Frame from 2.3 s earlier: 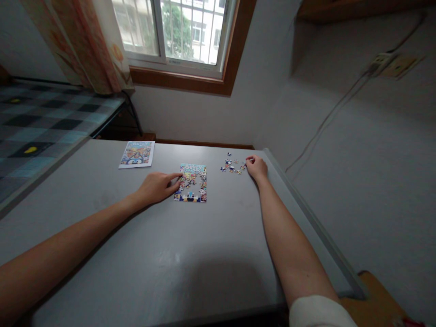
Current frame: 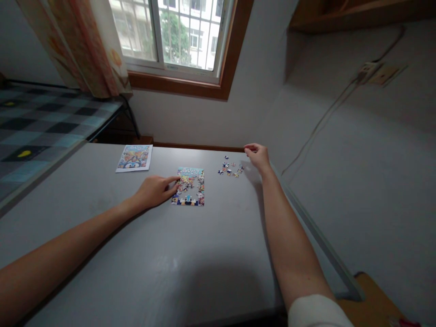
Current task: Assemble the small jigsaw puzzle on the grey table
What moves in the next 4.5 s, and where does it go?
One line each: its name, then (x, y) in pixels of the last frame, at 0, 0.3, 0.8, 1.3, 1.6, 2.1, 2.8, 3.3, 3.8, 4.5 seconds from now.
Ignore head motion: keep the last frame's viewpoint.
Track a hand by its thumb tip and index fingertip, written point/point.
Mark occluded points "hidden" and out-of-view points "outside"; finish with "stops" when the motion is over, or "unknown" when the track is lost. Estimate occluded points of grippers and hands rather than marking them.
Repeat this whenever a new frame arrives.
blue and white puzzle piece: (225, 165) (225, 165) (225, 165) (226, 166) (233, 163) (229, 181) stops
pale multicoloured puzzle piece: (234, 164) (234, 164) (234, 164) (234, 164) (234, 164) (234, 164) (234, 164) (234, 164) (211, 166) (195, 179)
right hand: (245, 150)/(243, 148) (238, 156)/(235, 154) (231, 163)/(229, 160) (227, 167)/(229, 167) (232, 164)/(235, 163) (235, 168)/(236, 167) (239, 166)/(239, 166) (233, 168)/(235, 166) (212, 168)/(213, 165) (197, 180)/(197, 180)

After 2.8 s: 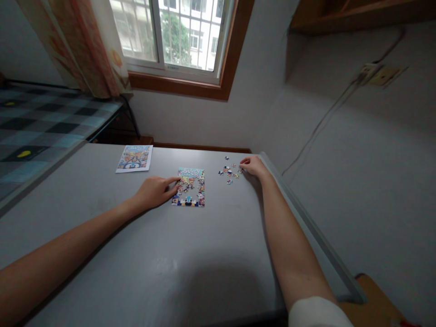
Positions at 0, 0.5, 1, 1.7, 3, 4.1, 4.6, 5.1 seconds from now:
pale multicoloured puzzle piece: (234, 165) (234, 165) (211, 166) (195, 180) (197, 181) (230, 154) (198, 180) (196, 179)
right hand: (240, 167)/(240, 166) (233, 168)/(235, 167) (212, 168)/(213, 166) (197, 180)/(197, 180) (197, 183)/(197, 180) (227, 154)/(231, 154) (195, 181)/(199, 180) (198, 179)/(197, 180)

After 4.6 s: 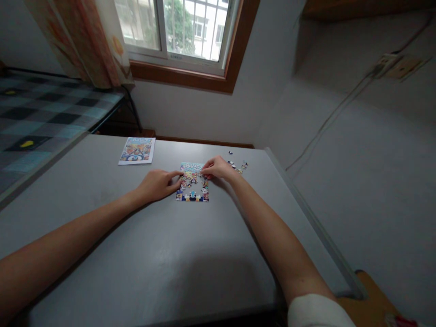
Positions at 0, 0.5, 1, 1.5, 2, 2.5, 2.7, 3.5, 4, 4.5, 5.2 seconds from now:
right hand: (198, 175)/(202, 174) (201, 174)/(200, 174) (200, 174)/(201, 173) (207, 170)/(205, 169) (202, 173)/(201, 172) (207, 169)/(207, 168) (207, 169)/(207, 169) (208, 171)/(207, 170) (205, 172)/(204, 172) (199, 175)/(199, 174) (202, 178)/(200, 174)

